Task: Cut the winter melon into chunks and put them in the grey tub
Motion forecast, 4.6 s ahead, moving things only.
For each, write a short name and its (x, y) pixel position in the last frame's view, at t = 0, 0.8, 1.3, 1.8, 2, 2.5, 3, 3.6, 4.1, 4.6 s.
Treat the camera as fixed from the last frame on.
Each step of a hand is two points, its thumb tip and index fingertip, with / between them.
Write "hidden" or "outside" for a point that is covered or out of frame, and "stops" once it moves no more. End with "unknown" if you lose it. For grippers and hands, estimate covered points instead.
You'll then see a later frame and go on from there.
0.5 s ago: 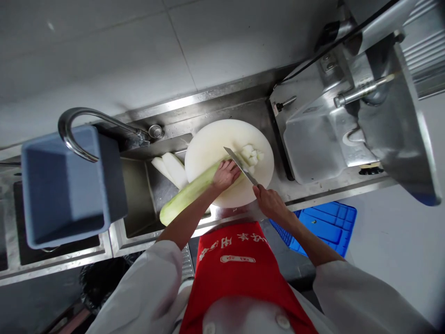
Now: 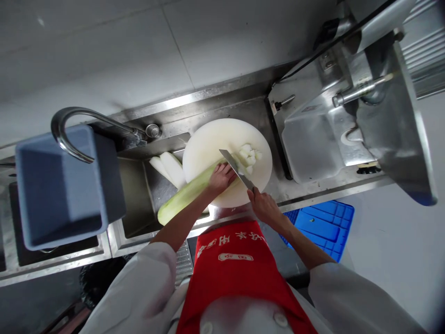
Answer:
cleaver with black handle: (238, 171) (235, 172) (230, 159) (231, 165) (231, 164) (230, 168) (233, 173) (233, 174) (228, 163) (227, 166)
long pale green winter melon piece: (196, 191) (194, 193) (192, 193) (190, 192) (192, 194) (189, 194) (190, 197) stops
left hand: (236, 175)/(236, 171) (233, 177)/(233, 173) (234, 177)/(234, 173) (233, 177)/(234, 174) (231, 178)/(232, 172) (230, 178)/(231, 175) stops
right hand: (248, 191)/(252, 192) (246, 194)/(249, 196) (241, 177)/(244, 186) (241, 186)/(246, 192) (240, 179)/(244, 189) (240, 186)/(245, 193) (244, 194)/(248, 201) (247, 196)/(251, 203) (238, 180)/(243, 186) (240, 187)/(245, 189)

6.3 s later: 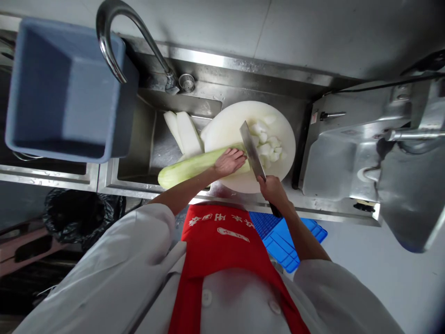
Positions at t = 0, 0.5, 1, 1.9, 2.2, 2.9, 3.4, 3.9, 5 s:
cleaver with black handle: (253, 154) (245, 148) (253, 157) (260, 149) (262, 153) (265, 186) (257, 167) stops
long pale green winter melon piece: (200, 166) (199, 166) (199, 166) (205, 164) (204, 160) (202, 162) (209, 171) stops
left hand: (245, 162)/(245, 159) (244, 162)/(244, 160) (244, 161)/(244, 161) (227, 176)/(237, 152) (227, 168)/(235, 143) (228, 168)/(235, 141) (234, 186)/(251, 167) (250, 168)/(250, 165) (251, 167)/(249, 166)
right hand: (259, 176)/(259, 185) (251, 169)/(252, 173) (258, 181)/(260, 190) (262, 167)/(263, 176) (269, 175)/(271, 182) (278, 204)/(279, 209) (261, 189)/(261, 193) (266, 192)/(267, 196) (263, 191)/(263, 197)

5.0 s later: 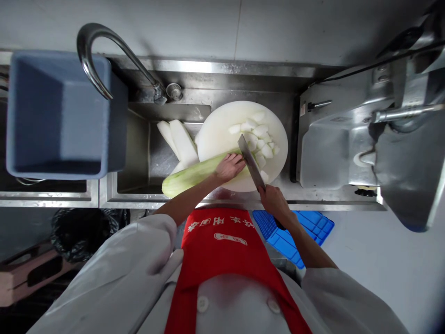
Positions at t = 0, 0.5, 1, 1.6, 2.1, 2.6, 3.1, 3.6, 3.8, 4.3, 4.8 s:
cleaver with black handle: (252, 164) (248, 158) (245, 156) (244, 158) (249, 165) (244, 154) (247, 160) (252, 155) (248, 163) (242, 155) (246, 165)
right hand: (259, 187)/(260, 193) (255, 185)/(257, 184) (254, 184)/(257, 186) (253, 188)/(257, 190) (259, 196)/(262, 199) (253, 182)/(256, 184) (257, 193)/(260, 195) (261, 189)/(264, 192) (258, 197)/(260, 200) (251, 182)/(254, 184) (256, 196)/(259, 199)

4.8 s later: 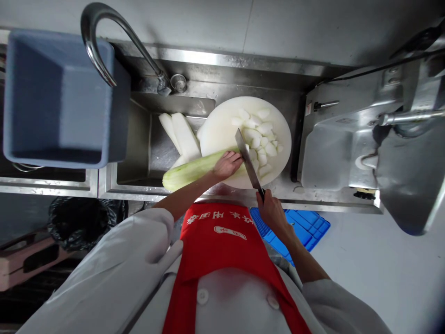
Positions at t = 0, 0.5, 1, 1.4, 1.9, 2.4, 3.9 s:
cleaver with black handle: (249, 162) (246, 150) (246, 161) (245, 150) (243, 159) (249, 150) (255, 157)
long pale green winter melon piece: (202, 171) (201, 170) (201, 170) (201, 171) (199, 171) (203, 168) (206, 162)
left hand: (242, 163)/(243, 163) (241, 163)/(241, 163) (241, 163)/(240, 163) (238, 164)/(238, 163) (239, 163)/(239, 163) (225, 182)/(234, 160) (244, 163)/(247, 152)
right hand: (257, 194)/(260, 197) (254, 178)/(257, 181) (252, 190)/(255, 193) (252, 179)/(254, 182) (249, 189)/(252, 191) (257, 176)/(259, 179) (264, 185)/(268, 188)

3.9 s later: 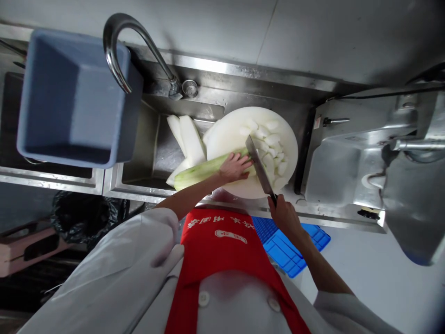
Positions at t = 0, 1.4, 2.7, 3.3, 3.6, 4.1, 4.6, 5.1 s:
cleaver with black handle: (261, 169) (258, 167) (248, 160) (242, 161) (246, 159) (241, 164) (239, 161) (254, 159)
long pale green winter melon piece: (211, 170) (211, 173) (207, 177) (205, 177) (206, 177) (204, 180) (208, 178) (217, 174)
left hand: (249, 174)/(253, 163) (248, 171)/(249, 164) (240, 177)/(242, 167) (240, 176)/(242, 167) (238, 174)/(240, 168) (239, 174)/(240, 168) (218, 191)/(226, 167) (227, 188)/(236, 162)
right hand: (268, 198)/(272, 201) (266, 196)/(271, 200) (256, 186)/(259, 189) (250, 189)/(254, 191) (254, 189)/(258, 191) (248, 192)/(252, 195) (244, 187)/(248, 189) (261, 185)/(264, 187)

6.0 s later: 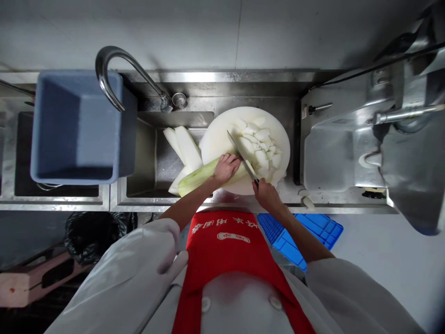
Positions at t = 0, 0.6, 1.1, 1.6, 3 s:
cleaver with black handle: (243, 158) (249, 165) (238, 153) (243, 162) (244, 166)
right hand: (254, 184)/(258, 186) (261, 193)/(267, 196) (249, 178)/(254, 179) (254, 186)/(259, 188) (256, 194)/(261, 197)

